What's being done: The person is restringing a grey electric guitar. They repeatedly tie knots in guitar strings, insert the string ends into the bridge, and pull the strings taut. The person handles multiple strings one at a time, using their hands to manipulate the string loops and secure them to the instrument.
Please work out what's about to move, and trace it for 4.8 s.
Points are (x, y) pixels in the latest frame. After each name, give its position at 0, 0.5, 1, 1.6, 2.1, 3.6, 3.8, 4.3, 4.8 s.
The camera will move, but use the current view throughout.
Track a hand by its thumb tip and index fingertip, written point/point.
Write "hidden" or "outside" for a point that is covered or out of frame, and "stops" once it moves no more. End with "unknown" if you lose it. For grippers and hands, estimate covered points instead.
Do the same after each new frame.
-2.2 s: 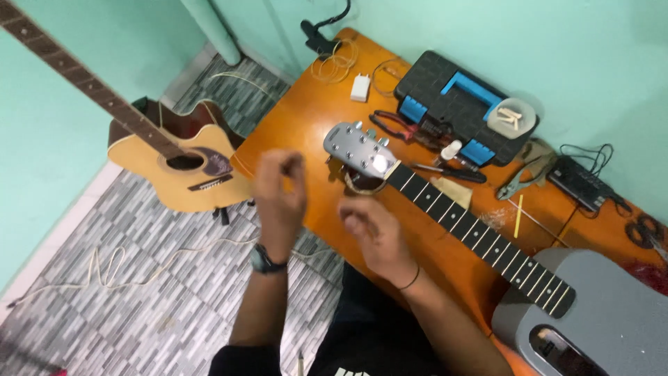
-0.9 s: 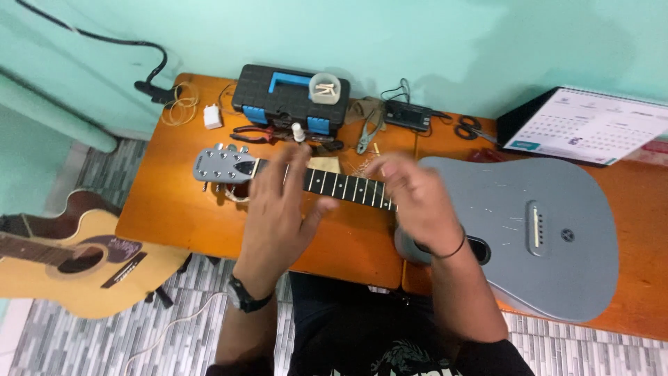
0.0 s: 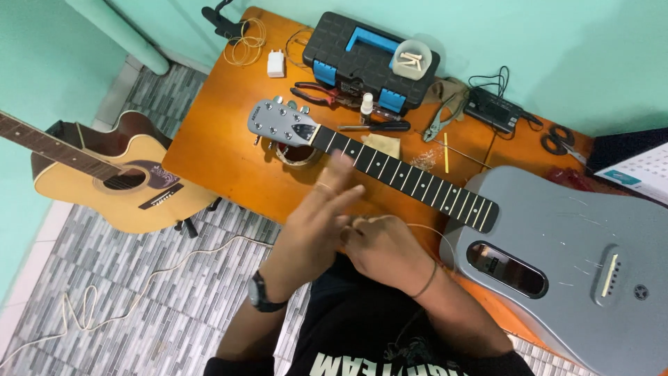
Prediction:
thin bronze guitar string: (350, 214) (367, 218) (352, 192) (363, 194) (387, 218) (387, 210) (395, 209) (391, 230) (366, 212)
left hand: (341, 214)/(363, 190) (356, 226)/(373, 242) (357, 210)/(357, 213) (365, 213)/(367, 217) (387, 226)/(381, 254) (385, 215)/(375, 211) (387, 224)/(393, 214) (384, 254)/(385, 248) (366, 198)/(349, 219)
right hand: (349, 233)/(355, 244) (393, 207)/(368, 208) (371, 226)/(370, 229) (384, 235)/(373, 232) (395, 222)/(389, 226) (403, 204)/(400, 207) (410, 198)/(404, 204) (400, 207)/(395, 210) (385, 215)/(380, 220)

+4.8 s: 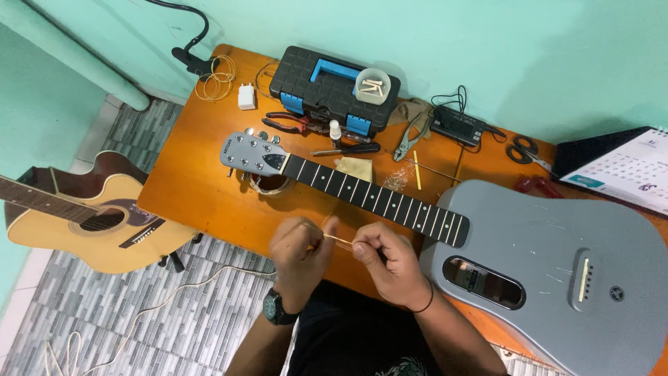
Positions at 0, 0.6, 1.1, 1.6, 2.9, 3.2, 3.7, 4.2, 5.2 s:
thin bronze guitar string: (337, 239) (361, 234) (375, 227) (364, 220) (374, 220) (375, 218) (368, 221) (333, 215) (156, 109)
left hand: (337, 224)/(321, 247) (346, 219)/(357, 224) (359, 219)/(373, 213) (346, 213)/(358, 205) (350, 215)/(361, 210) (364, 215)/(371, 203) (357, 214)/(361, 205) (332, 209)/(330, 201) (181, 105)/(186, 113)
right hand: (355, 240)/(351, 245) (386, 223)/(371, 220) (388, 215)/(383, 212) (374, 238)/(364, 222) (376, 233)/(369, 216) (379, 224)/(379, 215) (370, 242)/(361, 245) (354, 233)/(350, 211) (199, 94)/(203, 93)

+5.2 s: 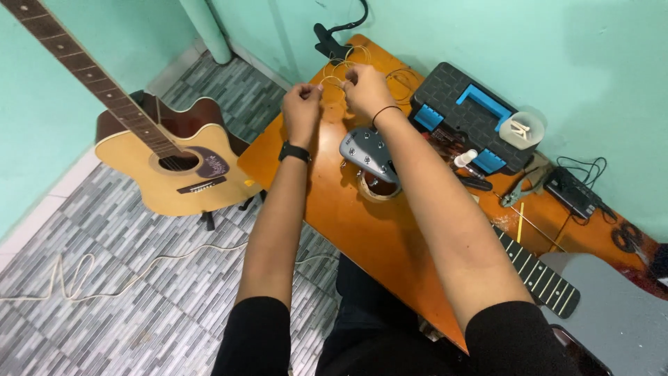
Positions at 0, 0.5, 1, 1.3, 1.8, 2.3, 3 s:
thin bronze guitar string: (332, 89) (333, 87) (336, 89) (341, 98) (340, 107) (339, 98) (339, 98)
left hand: (319, 85)/(319, 94) (322, 82)/(320, 84) (329, 85)/(328, 78) (333, 93)/(332, 87) (324, 95)/(328, 85) (326, 99)/(322, 94) (311, 85)/(304, 76)
right hand: (344, 82)/(344, 81) (356, 97)/(354, 99) (377, 102)/(372, 105) (403, 101)/(396, 100) (407, 133)/(402, 129) (412, 138)/(407, 133) (421, 146)/(413, 140)

